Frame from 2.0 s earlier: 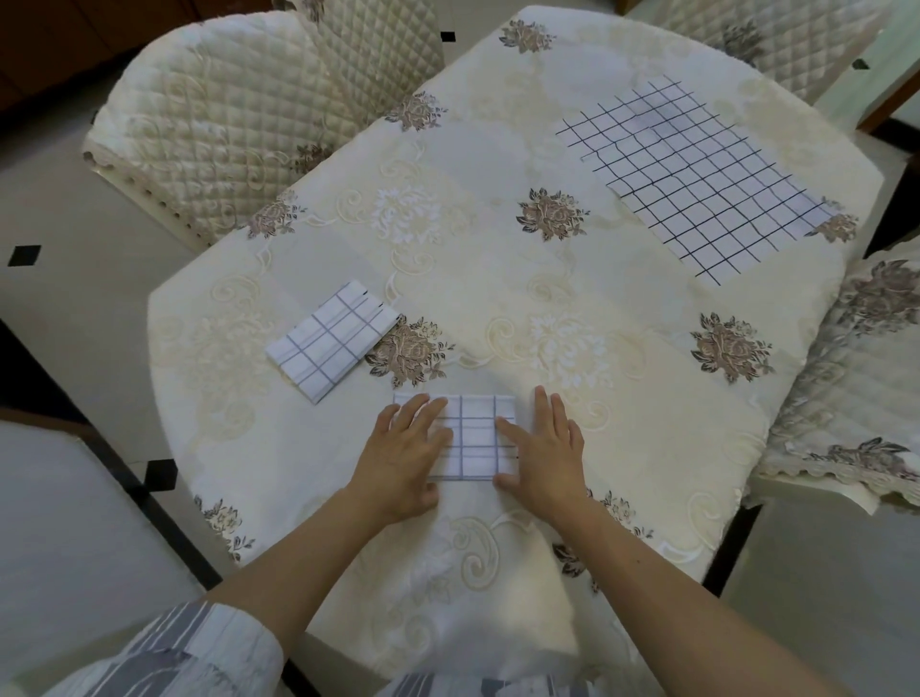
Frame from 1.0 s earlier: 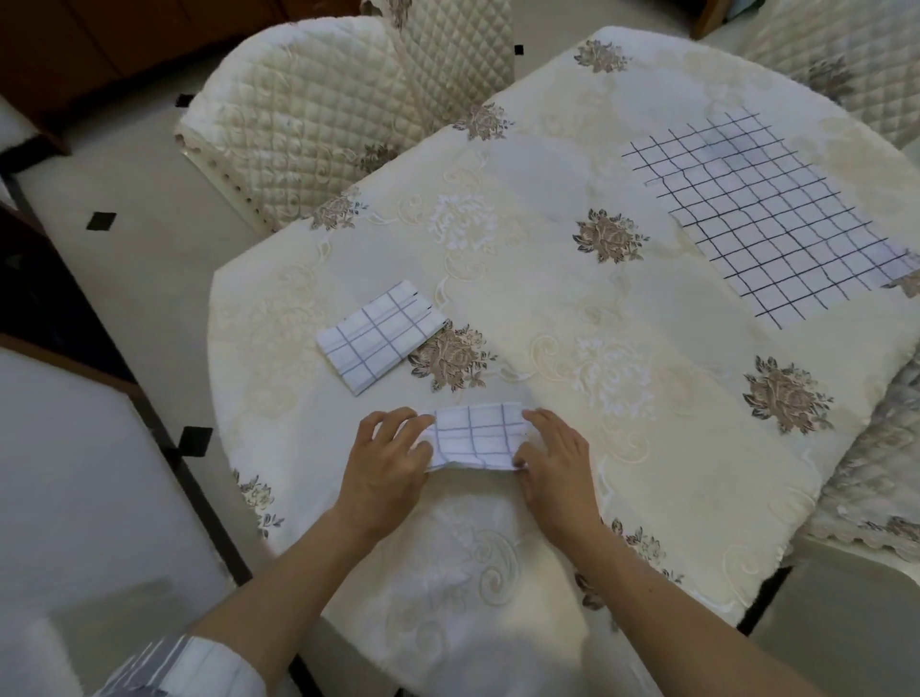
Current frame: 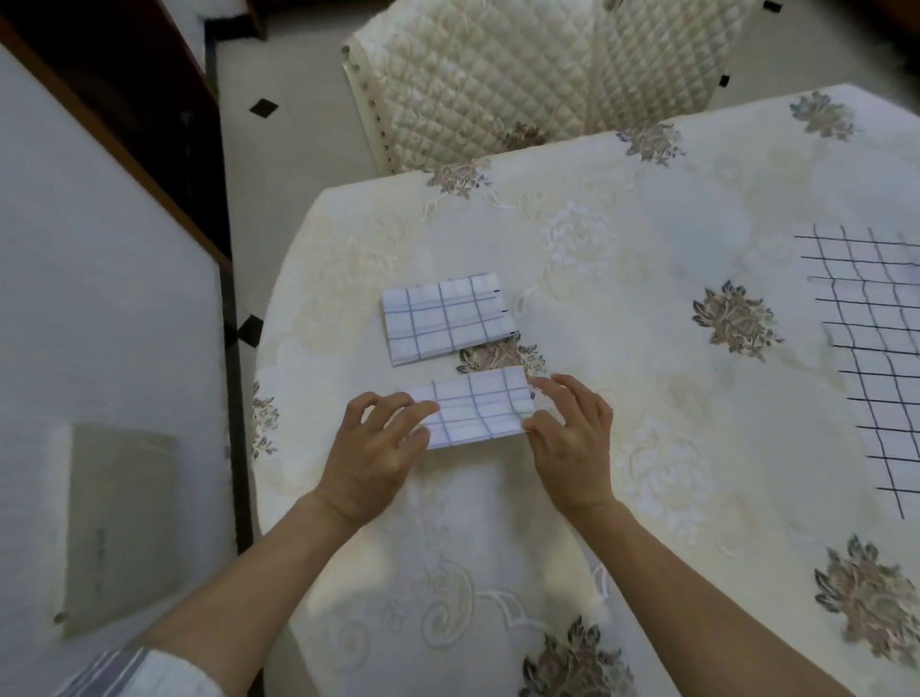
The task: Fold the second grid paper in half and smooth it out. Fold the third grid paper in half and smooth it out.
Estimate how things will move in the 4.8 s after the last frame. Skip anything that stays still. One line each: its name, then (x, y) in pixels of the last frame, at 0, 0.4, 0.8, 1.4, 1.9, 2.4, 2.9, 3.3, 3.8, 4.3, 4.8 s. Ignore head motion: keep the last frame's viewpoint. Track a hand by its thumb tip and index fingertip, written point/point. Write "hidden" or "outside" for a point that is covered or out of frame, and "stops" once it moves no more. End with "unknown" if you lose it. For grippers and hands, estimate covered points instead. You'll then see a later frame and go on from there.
small folded white grid paper: (469, 408) (469, 433) (473, 414) stops
left hand: (408, 423)/(416, 437) (401, 464)/(409, 477) (405, 467)/(409, 455) (492, 553)/(440, 471) (692, 688)/(630, 561) (914, 664)/(836, 576) outside outside outside outside outside
right hand: (536, 422)/(536, 433) (544, 450)/(544, 454) (557, 441)/(552, 433) (601, 543)/(636, 449) outside/(900, 620) outside outside outside outside outside outside

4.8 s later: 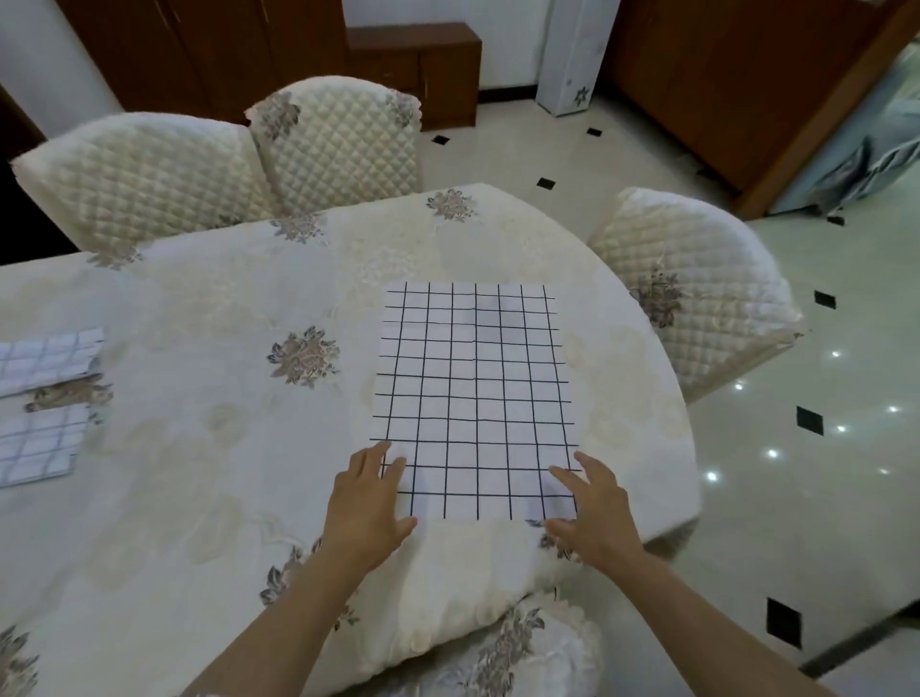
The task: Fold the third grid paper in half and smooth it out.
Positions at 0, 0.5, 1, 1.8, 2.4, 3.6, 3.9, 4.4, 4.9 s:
white paper with black grid: (474, 394) (474, 394) (472, 396) (483, 385) (486, 409) (500, 354) (488, 286) (498, 151) (502, 253)
left hand: (417, 521)/(402, 460) (406, 545)/(411, 498) (405, 523)/(410, 499) (394, 483)/(393, 481) (418, 541)/(416, 547) (425, 309)/(424, 308) (412, 173)/(414, 171) outside (481, 318)/(468, 325)
right hand: (542, 521)/(554, 467) (529, 521)/(548, 472) (527, 516)/(545, 467) (584, 484)/(584, 485) (621, 485)/(618, 485) (640, 269)/(641, 270) (649, 156)/(650, 153) outside (701, 246)/(707, 245)

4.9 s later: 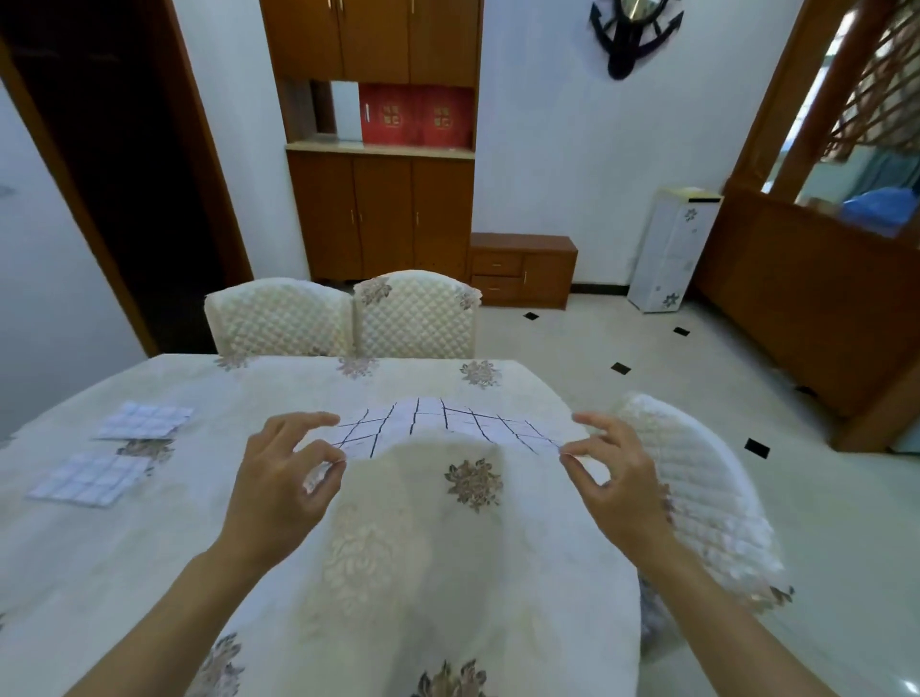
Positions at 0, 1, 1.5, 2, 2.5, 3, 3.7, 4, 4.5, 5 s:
white paper with black grid: (446, 423) (503, 640) (483, 642) (490, 650) (507, 651) (490, 655) (485, 657) (483, 658) (486, 652) (511, 628)
left hand: (341, 462)/(338, 466) (390, 595)/(391, 598) (386, 601)/(383, 598) (390, 609)/(382, 596) (447, 671)/(435, 655) outside/(481, 647) outside/(401, 673) outside/(432, 676) outside (460, 664)/(452, 655)
right hand: (566, 455)/(564, 455) (582, 538)/(593, 544) (537, 541)/(542, 539) (539, 561)/(537, 528) (558, 620)/(548, 576) outside/(496, 638) outside/(528, 628) outside/(522, 645) outside/(521, 636) (474, 668)/(480, 667)

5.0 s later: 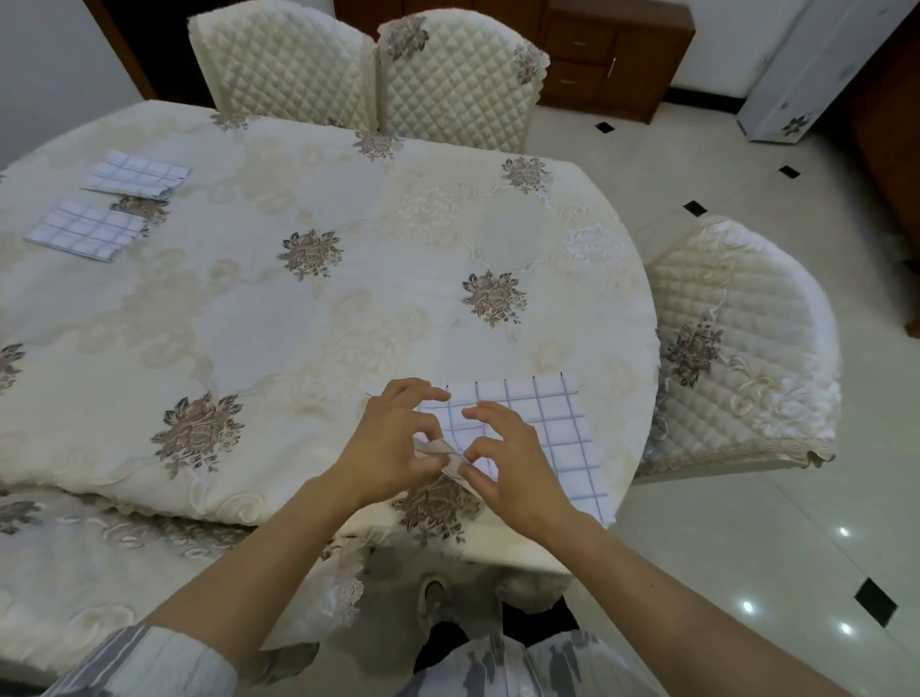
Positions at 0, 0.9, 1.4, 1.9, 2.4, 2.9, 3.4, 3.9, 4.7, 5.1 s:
white paper with black grid: (503, 438) (438, 416) (471, 403) (518, 403) (521, 392) (514, 385) (512, 386) (509, 387) (507, 390) (519, 388)
left hand: (444, 460)/(437, 451) (340, 437)/(338, 429) (402, 466)/(397, 460) (483, 433)/(473, 430) (464, 378)/(456, 370) (454, 363)/(445, 362) (456, 361)/(437, 325) (517, 429)/(495, 379) (471, 427)/(449, 377) (505, 399)/(478, 342)
right hand: (458, 465)/(464, 465) (485, 438)/(484, 436) (540, 406)/(533, 404) (616, 456)/(622, 456) (602, 387)/(604, 389) (577, 361)/(579, 363) (570, 360)/(574, 337) (523, 419)/(538, 366) (564, 400)/(574, 357) (554, 386)/(566, 339)

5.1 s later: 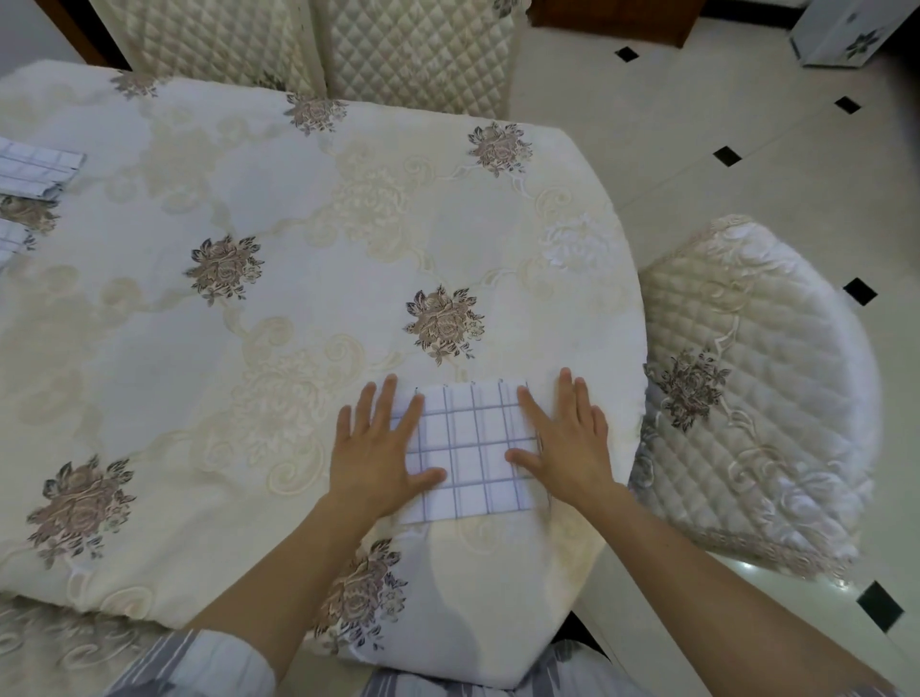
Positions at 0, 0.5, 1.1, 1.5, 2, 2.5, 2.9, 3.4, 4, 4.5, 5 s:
white paper with black grid: (463, 450) (453, 453) (447, 453) (446, 455) (450, 449) (464, 465) (474, 476) (420, 489) (425, 489) (421, 492) (426, 450)
left hand: (444, 467)/(415, 391) (406, 455)/(368, 384) (383, 523)/(377, 461) (383, 562)/(402, 475) (376, 528)/(387, 488) (420, 548)/(415, 533) (382, 522)/(377, 512) (342, 580)/(344, 572) (353, 581)/(355, 574) (360, 528)/(370, 489) (362, 504)/(370, 483)
right hand: (508, 445)/(527, 383) (522, 431)/(540, 375) (465, 507)/(496, 445) (454, 526)/(486, 460) (465, 523)/(487, 460) (465, 530)/(459, 533) (486, 534)/(483, 536) (481, 519)/(478, 524) (487, 508)/(485, 499) (492, 506)/(486, 500) (491, 490)/(490, 497)

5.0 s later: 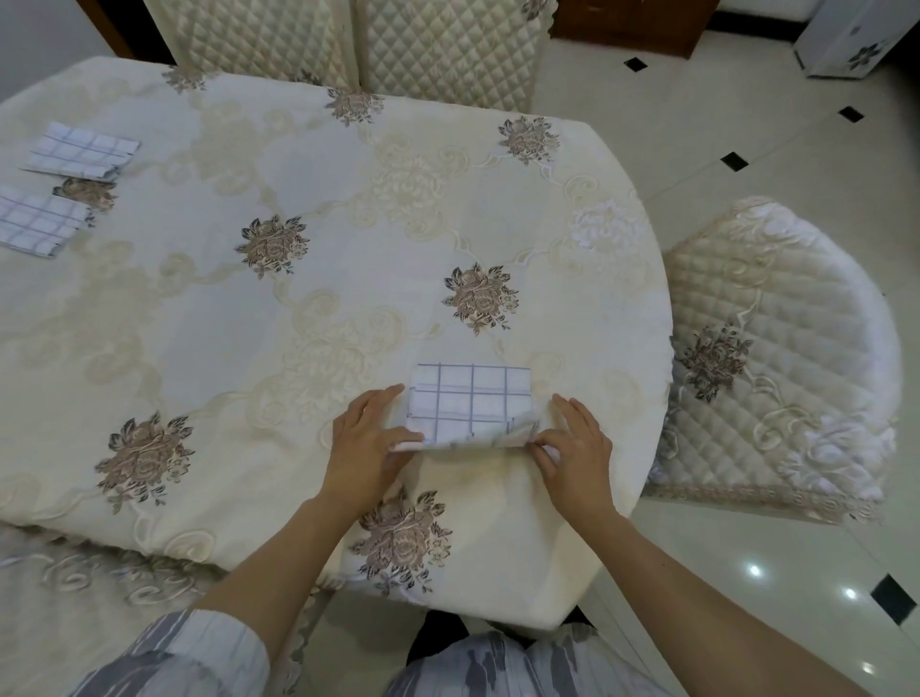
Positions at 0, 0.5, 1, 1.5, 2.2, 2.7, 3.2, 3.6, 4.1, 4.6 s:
white paper with black grid: (469, 410) (470, 400) (469, 402) (473, 403) (475, 403) (469, 404) (470, 406) (476, 406) (478, 403) (479, 394)
left hand: (408, 459)/(416, 439) (417, 428)/(409, 440) (415, 434)/(414, 398) (451, 432)/(444, 383) (453, 431)/(427, 357) (428, 432)/(408, 356) (417, 459)/(421, 408) (420, 446)/(463, 384) (432, 435)/(461, 400) (429, 411)/(428, 420)
right hand: (530, 448)/(529, 454) (530, 432)/(535, 447) (532, 442)/(527, 403) (502, 433)/(521, 373) (519, 419)/(535, 362) (514, 443)/(532, 363) (520, 446)/(520, 388) (509, 463)/(523, 389) (509, 463)/(523, 385) (506, 440)/(511, 415)

